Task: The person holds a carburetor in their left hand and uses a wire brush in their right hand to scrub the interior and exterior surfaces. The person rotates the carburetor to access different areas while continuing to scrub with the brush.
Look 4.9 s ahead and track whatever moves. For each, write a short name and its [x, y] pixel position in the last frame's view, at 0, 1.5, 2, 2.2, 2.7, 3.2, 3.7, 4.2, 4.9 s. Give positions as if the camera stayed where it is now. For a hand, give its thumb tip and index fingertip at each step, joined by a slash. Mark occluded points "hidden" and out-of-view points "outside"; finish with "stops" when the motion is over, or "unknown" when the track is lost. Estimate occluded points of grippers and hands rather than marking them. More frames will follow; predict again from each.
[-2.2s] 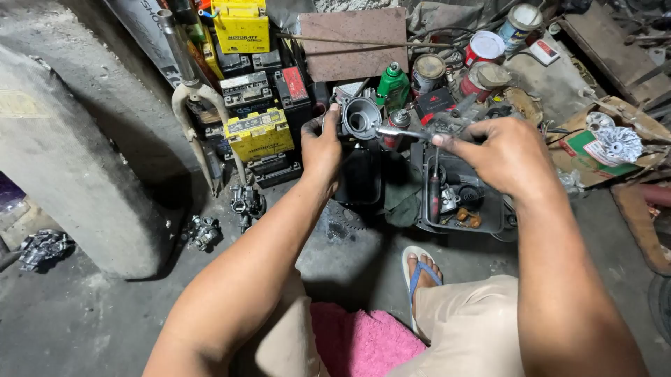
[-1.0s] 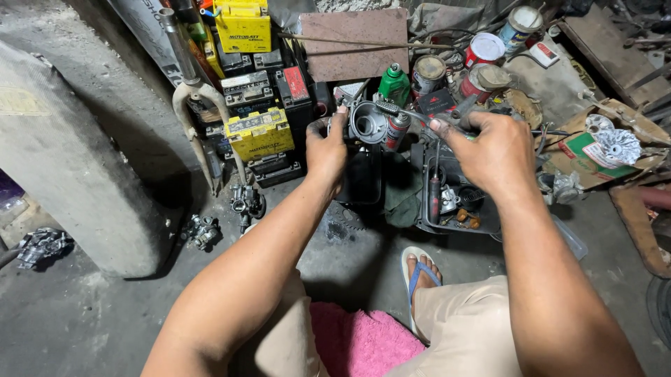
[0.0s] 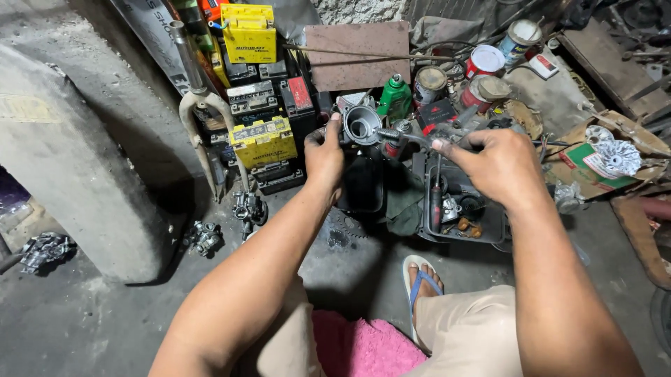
silver metal carburetor: [355, 127] [358, 127] [353, 129] [352, 129] [354, 129] [351, 127] [354, 138] [369, 164] [360, 148]
wire brush with green and black handle: [426, 141] [425, 133] [418, 144] [410, 153] [422, 144] [417, 149] [402, 143] [426, 163] [409, 156]
left hand: [336, 117]/[329, 132] [341, 116]/[330, 129] [343, 115]/[323, 126] [341, 116]/[319, 124] [347, 115]/[320, 121] [342, 113]/[325, 121] [347, 113]/[338, 125] [388, 133]/[377, 139] [350, 140]/[338, 161]
right hand: [447, 143]/[464, 159] [448, 135]/[457, 147] [434, 152]/[439, 151] [431, 157]/[439, 159] [439, 152]/[448, 146] [435, 155]/[438, 146] [412, 152]/[420, 149] [448, 163]/[444, 158] [421, 163]/[419, 163]

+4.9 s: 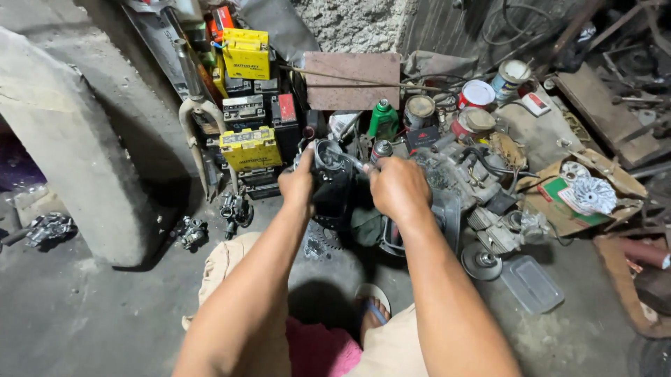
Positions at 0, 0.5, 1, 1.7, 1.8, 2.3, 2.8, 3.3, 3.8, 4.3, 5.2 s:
silver metal carburetor: [325, 158] [322, 161] [301, 153] [290, 157] [296, 160] [305, 163] [311, 169] [310, 167] [314, 169] [312, 166] [325, 183]
wire brush with green and black handle: [362, 167] [336, 179] [371, 179] [365, 167] [376, 157] [356, 173] [370, 179] [361, 182] [361, 167] [367, 168] [353, 180]
left hand: [313, 149]/[306, 168] [306, 152]/[310, 160] [281, 139]/[295, 154] [270, 140]/[280, 159] [274, 147]/[276, 166] [293, 149]/[284, 162] [301, 158]/[293, 169] [301, 156]/[290, 163] [296, 154]/[294, 168] [294, 146]/[310, 166] [309, 163]/[314, 184]
right hand: [370, 173]/[372, 175] [340, 186]/[349, 185] [375, 187]/[381, 194] [372, 178]/[371, 170] [386, 169]/[385, 156] [366, 178]/[374, 174] [382, 185]/[387, 183] [370, 187]/[381, 187] [375, 175]/[381, 172] [382, 176]/[387, 178] [363, 190]/[371, 190]

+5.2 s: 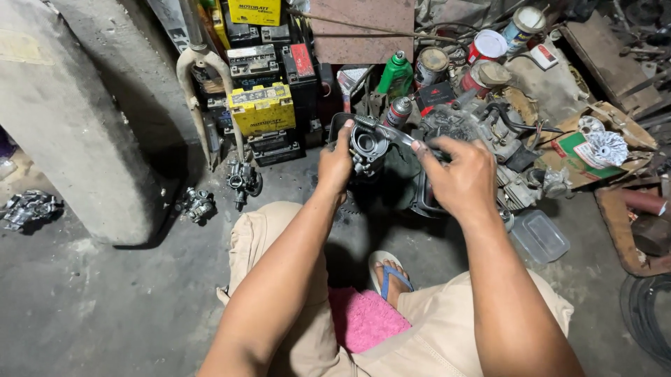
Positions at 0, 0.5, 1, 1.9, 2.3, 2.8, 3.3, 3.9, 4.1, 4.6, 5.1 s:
silver metal carburetor: [366, 146] [356, 130] [358, 134] [359, 137] [366, 142] [352, 131] [355, 130] [358, 138] [357, 137] [341, 127] [342, 127]
wire brush with green and black handle: [407, 140] [415, 144] [418, 123] [425, 153] [428, 138] [415, 133] [418, 136] [423, 160] [403, 173] [414, 157] [409, 146]
left hand: [353, 123]/[348, 146] [341, 110]/[344, 135] [338, 116]/[338, 136] [343, 118]/[341, 139] [347, 123]/[340, 142] [336, 112]/[329, 133] [334, 114]/[327, 134] [341, 118]/[334, 138] [340, 114]/[334, 136] [321, 109]/[326, 131] [321, 110]/[324, 131]
right hand: [421, 151]/[427, 151] [434, 152]/[440, 149] [431, 132]/[440, 132] [440, 161]/[450, 160] [446, 145]/[451, 147] [426, 142]/[436, 140] [429, 144]/[441, 141] [424, 169]/[433, 155] [409, 178]/[410, 164] [420, 163]/[424, 154] [416, 151]/[418, 139]

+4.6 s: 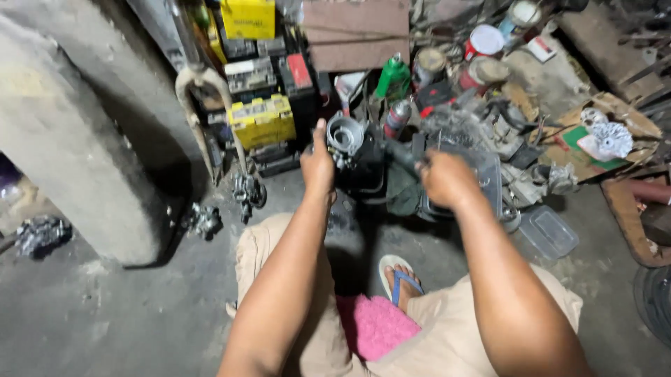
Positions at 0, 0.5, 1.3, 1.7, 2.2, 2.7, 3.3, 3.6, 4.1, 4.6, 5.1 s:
silver metal carburetor: [342, 139] [342, 138] [351, 136] [350, 138] [362, 152] [370, 160] [357, 147] [354, 143] [351, 138] [358, 145] [361, 151]
wire brush with green and black handle: [416, 164] [411, 153] [403, 123] [403, 127] [418, 144] [412, 162] [398, 142] [411, 134] [414, 149] [402, 158] [410, 144]
left hand: [321, 124]/[326, 144] [320, 123]/[324, 142] [335, 114]/[337, 136] [333, 115]/[333, 136] [348, 127]/[343, 145] [360, 133]/[348, 150] [340, 127]/[327, 147] [337, 124]/[329, 143] [330, 121]/[328, 140] [342, 125]/[334, 143] [343, 132]/[333, 149]
right hand: [423, 170]/[426, 160] [418, 158]/[420, 146] [413, 132]/[421, 133] [416, 138]/[425, 138] [430, 154]/[441, 159] [425, 171]/[433, 177] [410, 152]/[420, 155] [422, 143]/[431, 146] [429, 158]/[443, 159] [417, 167]/[425, 173] [422, 157]/[432, 161]

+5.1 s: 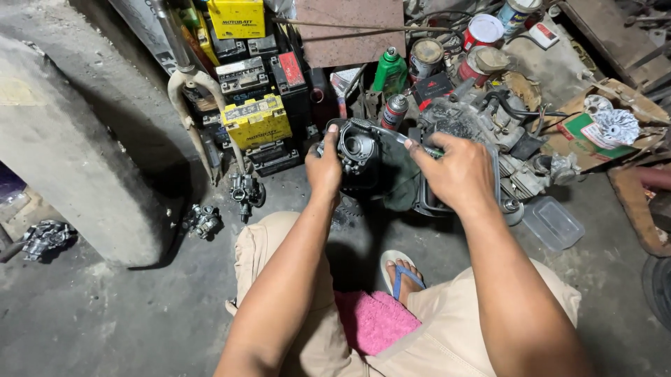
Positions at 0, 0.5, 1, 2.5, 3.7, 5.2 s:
silver metal carburetor: [354, 148] [337, 137] [348, 139] [342, 136] [354, 145] [342, 134]
wire brush with green and black handle: [402, 139] [401, 142] [385, 157] [404, 144] [417, 145] [411, 122]
left hand: [335, 129]/[327, 146] [315, 123]/[311, 142] [328, 124]/[320, 142] [323, 116]/[321, 135] [336, 125]/[329, 143] [321, 114]/[335, 132]
right hand: [413, 153]/[424, 156] [416, 147]/[427, 158] [401, 162]/[409, 170] [419, 153]/[429, 158] [435, 156]/[448, 160] [420, 131]/[435, 136]

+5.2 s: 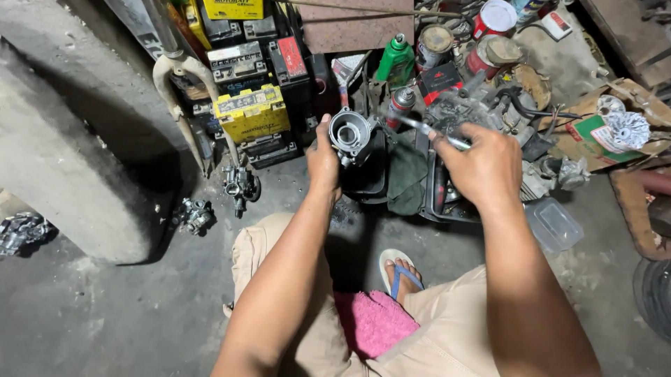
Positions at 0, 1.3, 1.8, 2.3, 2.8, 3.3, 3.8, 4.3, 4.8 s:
silver metal carburetor: [348, 136] [343, 134] [351, 141] [365, 152] [386, 162] [389, 153] [373, 136] [349, 123] [354, 124]
wire brush with green and black handle: [427, 130] [445, 141] [456, 147] [462, 159] [467, 162] [449, 149] [442, 129] [453, 113] [444, 114]
left hand: [327, 115]/[340, 132] [356, 131]/[326, 122] [374, 148]/[331, 128] [385, 166]/[338, 133] [399, 179]/[369, 145] [401, 172]/[373, 139] [387, 155]/[350, 124] [349, 128]/[324, 115] [350, 121]/[332, 119]
right hand: [437, 141]/[453, 145] [463, 152]/[464, 147] [474, 163]/[484, 158] [483, 171]/[496, 168] [484, 175]/[501, 168] [463, 158]/[478, 152] [456, 137]/[469, 135] [461, 129]/[472, 127] [459, 126]/[471, 119]

